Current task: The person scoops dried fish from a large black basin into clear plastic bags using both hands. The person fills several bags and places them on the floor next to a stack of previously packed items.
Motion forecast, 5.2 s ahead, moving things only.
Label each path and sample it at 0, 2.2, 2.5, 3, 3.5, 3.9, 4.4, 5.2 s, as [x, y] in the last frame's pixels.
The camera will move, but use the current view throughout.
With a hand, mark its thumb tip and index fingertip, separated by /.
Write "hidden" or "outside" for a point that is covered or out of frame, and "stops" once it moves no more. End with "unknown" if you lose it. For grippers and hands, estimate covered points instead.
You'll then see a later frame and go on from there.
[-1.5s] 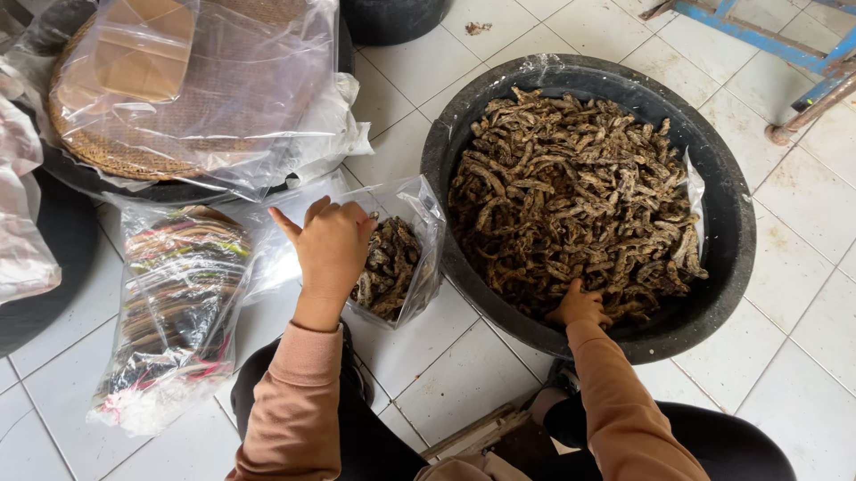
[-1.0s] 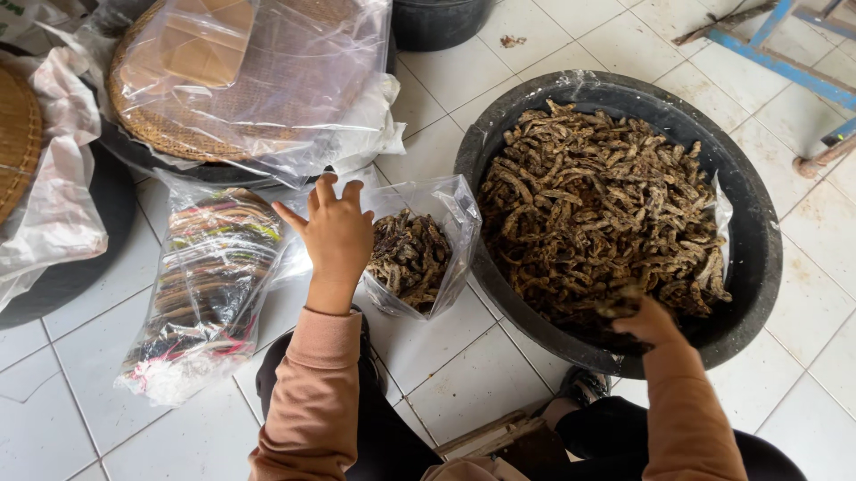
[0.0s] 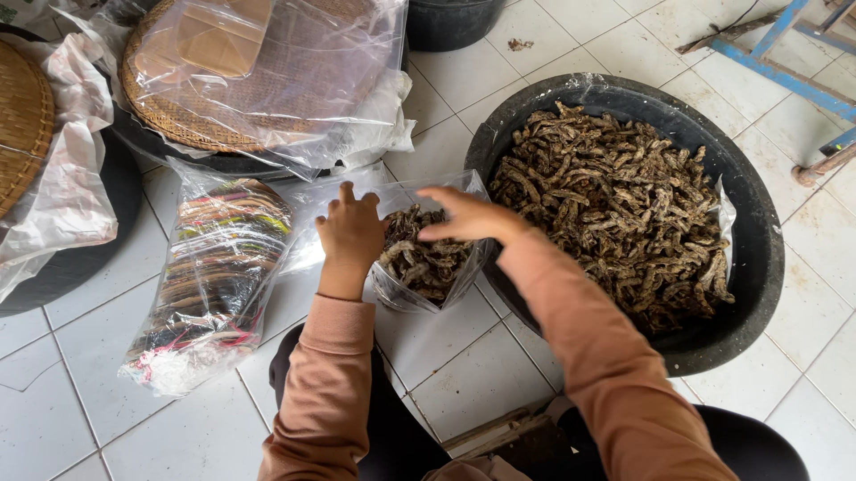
handful of dried fish: hidden [685, 280] [690, 273] [690, 248] [552, 168] [415, 237] hidden hidden
left hand: [384, 226]/[372, 205] [410, 401]/[398, 378] [420, 387]/[413, 356] [639, 388]/[677, 255] [798, 466]/outside [377, 220]/[379, 197] [376, 250]/[365, 226] [489, 273]/[493, 232]
right hand: [421, 237]/[419, 193] [648, 279]/[705, 283] [665, 282]/[712, 277] [678, 236]/[672, 236] [559, 153]/[537, 153] [427, 195]/[426, 208] [652, 228]/[670, 233] [596, 279]/[645, 284]

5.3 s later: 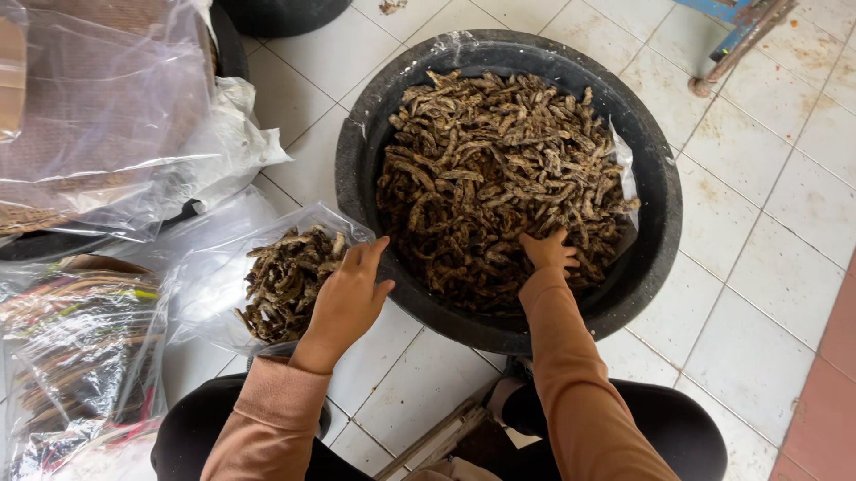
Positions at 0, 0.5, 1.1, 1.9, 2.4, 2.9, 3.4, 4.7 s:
handful of dried fish: hidden [528, 258] [522, 247] [404, 196] [289, 270] hidden hidden hidden
left hand: [388, 278]/[378, 232] [281, 236]/[265, 213] [252, 237]/[236, 217] [222, 287]/[206, 270] [212, 290]/[199, 268] [193, 277]/[190, 297] [213, 271]/[174, 265] [218, 277]/[189, 260]
right hand: [518, 234]/[566, 228] [489, 271]/[530, 246] [500, 280]/[511, 247] [387, 231]/[380, 218] [345, 195]/[345, 163] [574, 183]/[605, 188] [483, 207]/[534, 179] [519, 195]/[561, 162]

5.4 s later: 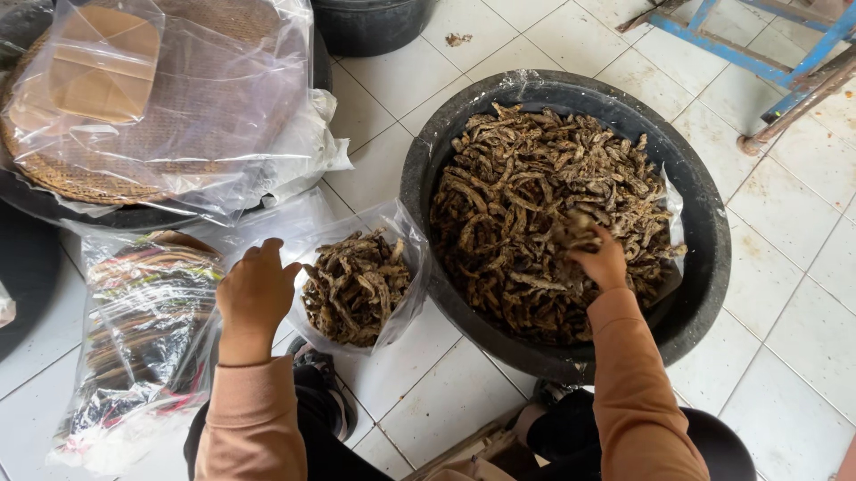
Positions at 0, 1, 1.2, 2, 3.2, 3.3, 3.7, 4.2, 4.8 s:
clear plastic bag of dried fish: [358, 283] [342, 293] [343, 277] [335, 302] [333, 287] [337, 289] [346, 317] stops
stack of empty clear plastic bags: [163, 91] [163, 91] [163, 91] [163, 91] [163, 91] [163, 91] [163, 91] [163, 91] [170, 68]
handful of dried fish: [583, 235] [349, 259] [349, 256] hidden hidden hidden hidden hidden hidden
left hand: [299, 267]/[278, 247] [306, 268]/[266, 228] [315, 261]/[280, 265] [285, 276]/[295, 288] [247, 253]/[253, 276] [262, 269]/[259, 284] [260, 235]/[242, 248] [226, 164]/[212, 208] [253, 126]/[202, 194]
right hand: [573, 253]/[594, 226] [358, 273]/[364, 225] [373, 257]/[390, 217] [419, 261]/[428, 281] [440, 206]/[453, 231] [434, 222]/[444, 245] [445, 229]/[454, 248] [476, 215]/[475, 218] [597, 277]/[595, 282]

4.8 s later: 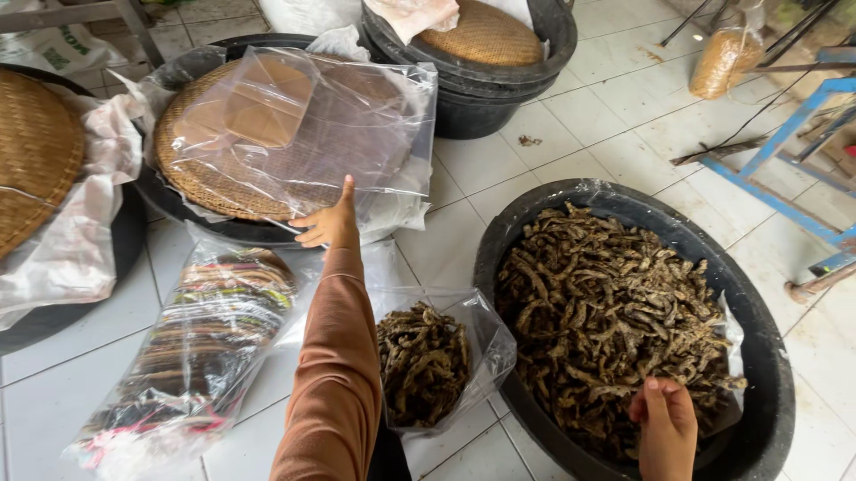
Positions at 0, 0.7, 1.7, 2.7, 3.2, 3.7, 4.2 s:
stack of empty clear plastic bags: [310, 123] [302, 131] outside outside stops
round woven bamboo lid: [284, 136] [284, 136] [284, 136] [275, 155] [277, 137] [277, 134] [268, 105]
white paper sheet: [388, 211] [388, 211] [388, 211] [388, 211] [388, 211] [369, 195] [364, 170]
left hand: [352, 178]/[290, 226] [296, 189]/[266, 235] [51, 463]/outside [267, 201]/[270, 216] [303, 187]/[288, 202] [291, 187]/[287, 185] [277, 131]/[296, 120]
right hand: [656, 381]/[653, 386] [667, 387]/[670, 394] [621, 356]/[627, 363] [633, 360]/[633, 388] unknown

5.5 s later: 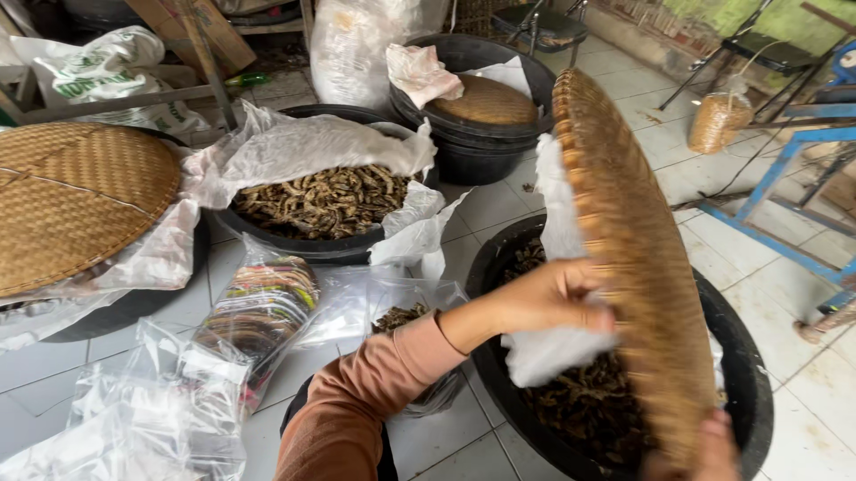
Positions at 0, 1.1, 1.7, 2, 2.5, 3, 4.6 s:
round woven bamboo lid: [635, 267] [476, 34] [503, 103] stops
white paper sheet: [555, 287] [238, 245] [218, 224] [307, 236] [468, 307] [616, 362] [578, 364]
large translucent white paper sheet: [314, 150] [314, 150] [351, 125] [370, 26] [527, 134] [791, 235] [773, 174]
left hand: [612, 314]/[623, 294] [158, 351]/[141, 352] [223, 303]/[210, 305] [381, 284]/[385, 279] [480, 345]/[479, 344] [550, 423]/[550, 419] [522, 416]/[523, 404]
right hand: [672, 439]/[710, 416] [472, 109]/[494, 67] [387, 121]/[390, 111] [455, 62]/[446, 29] [683, 245]/[687, 201] outside outside

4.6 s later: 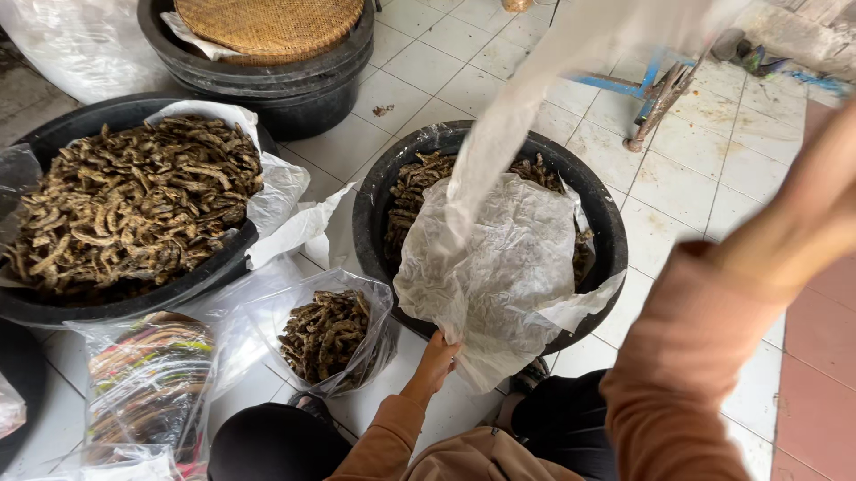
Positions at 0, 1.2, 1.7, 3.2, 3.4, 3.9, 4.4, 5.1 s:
white paper sheet: [488, 267] [461, 351] [556, 253] [509, 292] [489, 252] [493, 309] [467, 293] [458, 286]
large translucent white paper sheet: [575, 60] [465, 255] [482, 216] [429, 278] [449, 286] [475, 305] [464, 294] [454, 287]
left hand: [458, 341]/[456, 329] [430, 280]/[413, 275] [462, 240]/[461, 242] [481, 331]/[459, 303] [514, 304]/[498, 275] [519, 329]/[505, 306] [390, 304]/[399, 296] [430, 318]/[430, 311]
right hand: outside [600, 327]/[632, 305] [499, 292]/[528, 266] [486, 313]/[461, 307] [520, 321]/[494, 310] [522, 350]/[523, 345] [459, 316]/[461, 289] [459, 327]/[450, 300]

